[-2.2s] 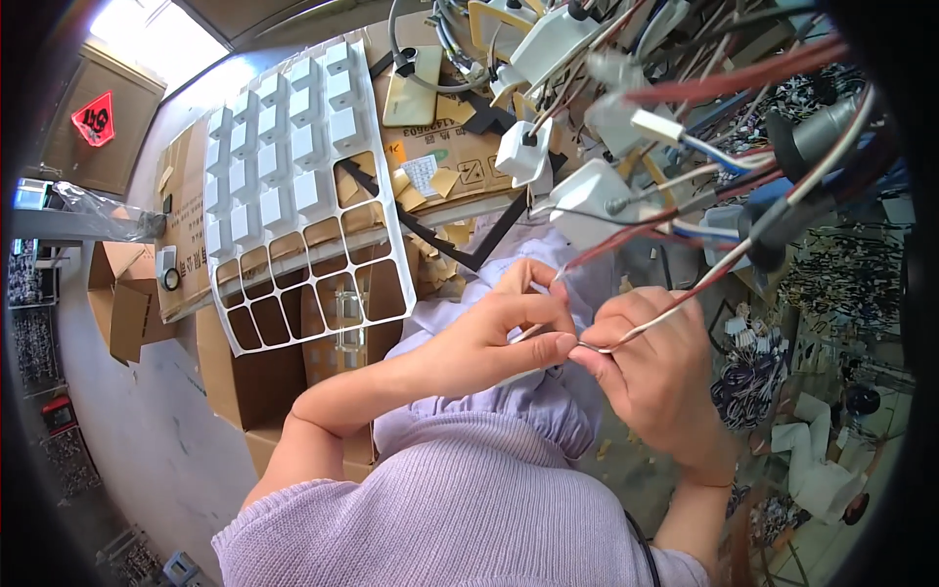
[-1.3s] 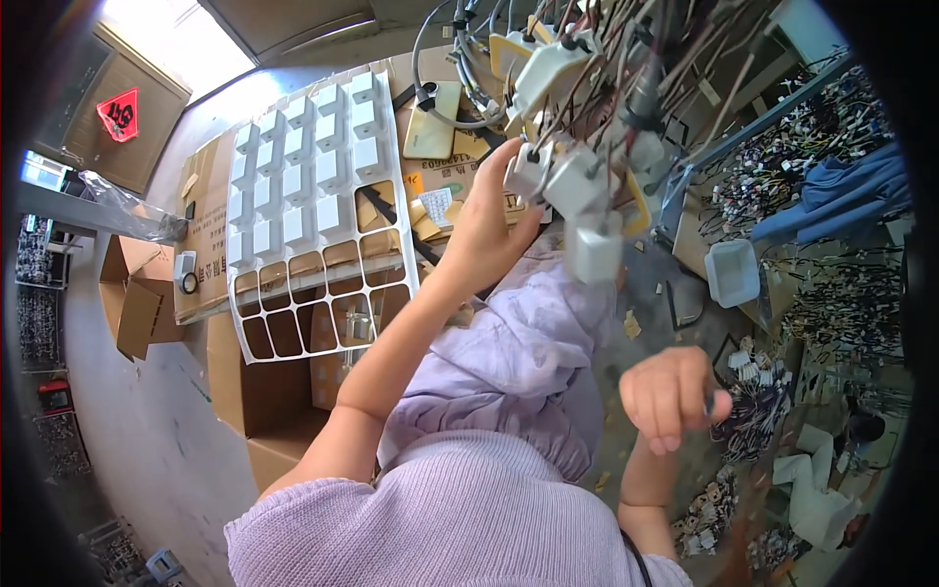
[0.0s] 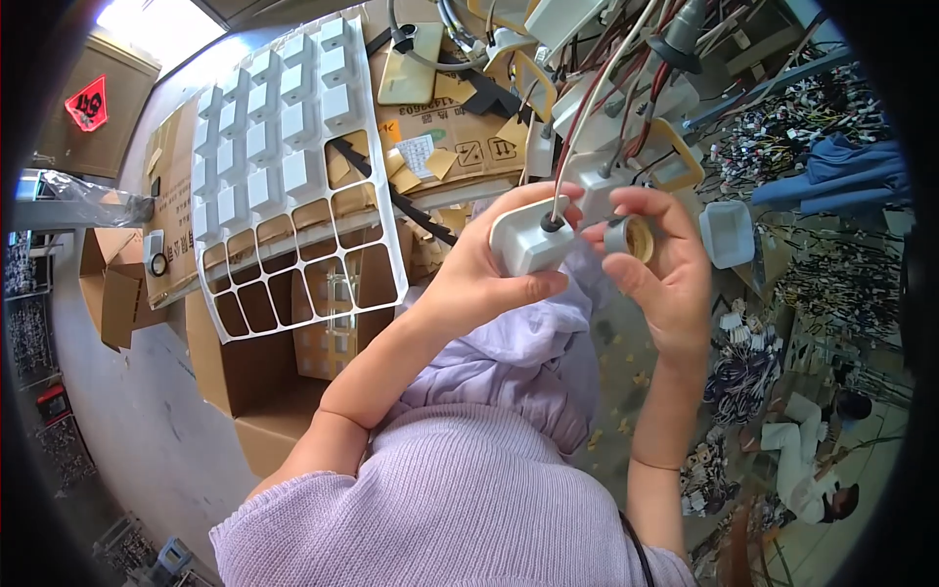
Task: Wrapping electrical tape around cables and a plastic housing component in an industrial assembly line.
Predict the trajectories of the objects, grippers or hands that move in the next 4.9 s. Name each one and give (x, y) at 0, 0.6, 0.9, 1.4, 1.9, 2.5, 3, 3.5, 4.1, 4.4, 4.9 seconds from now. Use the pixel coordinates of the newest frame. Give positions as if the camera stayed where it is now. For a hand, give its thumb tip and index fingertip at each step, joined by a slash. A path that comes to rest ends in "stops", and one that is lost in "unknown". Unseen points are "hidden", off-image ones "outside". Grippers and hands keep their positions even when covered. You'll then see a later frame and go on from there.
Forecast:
gray electrical tape roll: (629, 238) (613, 284) (605, 289) (519, 247) (574, 353) (625, 296) (594, 339) (563, 354) (622, 332) (553, 268) (602, 331)
white plastic housing with cable: (531, 238) (564, 272) (558, 263) (564, 286) (558, 431) (572, 321) (572, 292) (549, 412) (553, 373) (555, 291) (552, 372)
left hand: (570, 283)/(563, 192) (564, 304)/(589, 229) (563, 293)/(583, 223) (560, 341)/(606, 288) (513, 446)/(587, 486) (573, 372)/(599, 339) (565, 308)/(576, 262) (509, 427)/(581, 449) (512, 404)/(586, 406) (565, 318)/(567, 272) (563, 397)/(589, 408)
right hand: (607, 268)/(620, 196) (579, 332)/(611, 254) (582, 341)/(594, 263) (625, 291)/(622, 217) (602, 401)/(573, 357) (629, 317)/(598, 308) (597, 361)/(606, 316) (600, 442)/(556, 334) (620, 374)/(604, 326) (590, 370)/(582, 295) (603, 372)/(589, 320)

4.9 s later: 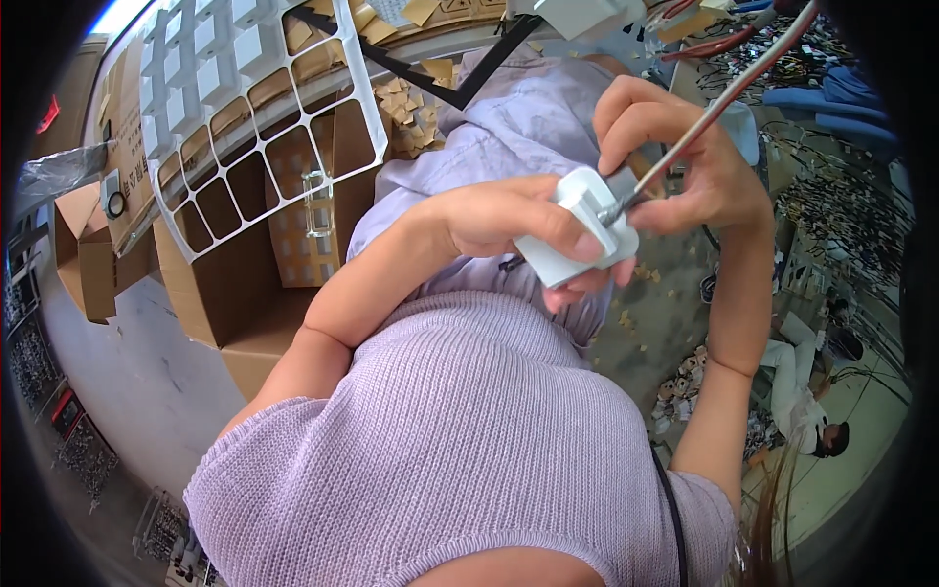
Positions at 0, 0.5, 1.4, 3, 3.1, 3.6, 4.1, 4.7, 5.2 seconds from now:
gray electrical tape roll: (634, 179) (632, 112) hidden hidden hidden hidden hidden hidden (689, 145)
white plastic housing with cable: (577, 227) (575, 168) (537, 181) hidden hidden hidden hidden hidden hidden
white plastic housing with cable: hidden hidden hidden hidden hidden hidden hidden (557, 118) (590, 166)
bundle of wire harnesses with housings: (638, 15) (638, 15) (638, 15) hidden hidden hidden hidden outside outside
left hand: (596, 256)/(621, 277) (605, 187)/(616, 150) (565, 142)/(572, 154) outside unknown
right hand: (637, 231)/(618, 166) (598, 122)/(630, 51) (564, 136)/(572, 115) outside outside outside outside (615, 77)/(596, 62) (695, 143)/(691, 120)

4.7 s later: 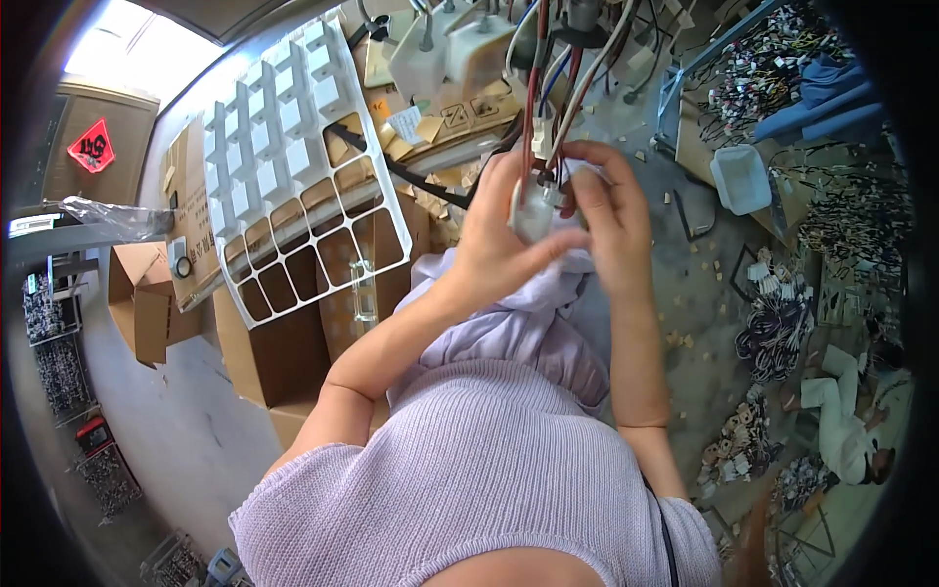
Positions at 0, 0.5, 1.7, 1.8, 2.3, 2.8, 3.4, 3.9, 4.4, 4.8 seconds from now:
gray electrical tape roll: hidden (660, 213) (608, 256) (591, 264) (607, 256) (593, 220) (618, 226) (566, 233) (614, 262) (561, 206)
white plastic housing with cable: (540, 214) (556, 253) (584, 212) (581, 211) (570, 313) (570, 305) (588, 267) (568, 202) (559, 329) (573, 238)
left hand: (581, 243)/(538, 158) (593, 309)/(600, 207) (583, 234)/(586, 171) (590, 238)/(590, 177) (546, 317)/(620, 377) (554, 324)/(620, 355) (589, 314)/(609, 276) (578, 239)/(563, 187) (540, 327)/(617, 368) (585, 261)/(570, 213)
right hand: (580, 170)/(567, 159) (665, 210)/(660, 189) (587, 307)/(619, 177) (574, 335)/(623, 179) (666, 319)/(583, 259) (616, 265)/(601, 254) (637, 255)/(608, 242) (594, 276)/(614, 174) (621, 318)/(588, 269) (595, 285)/(593, 231)

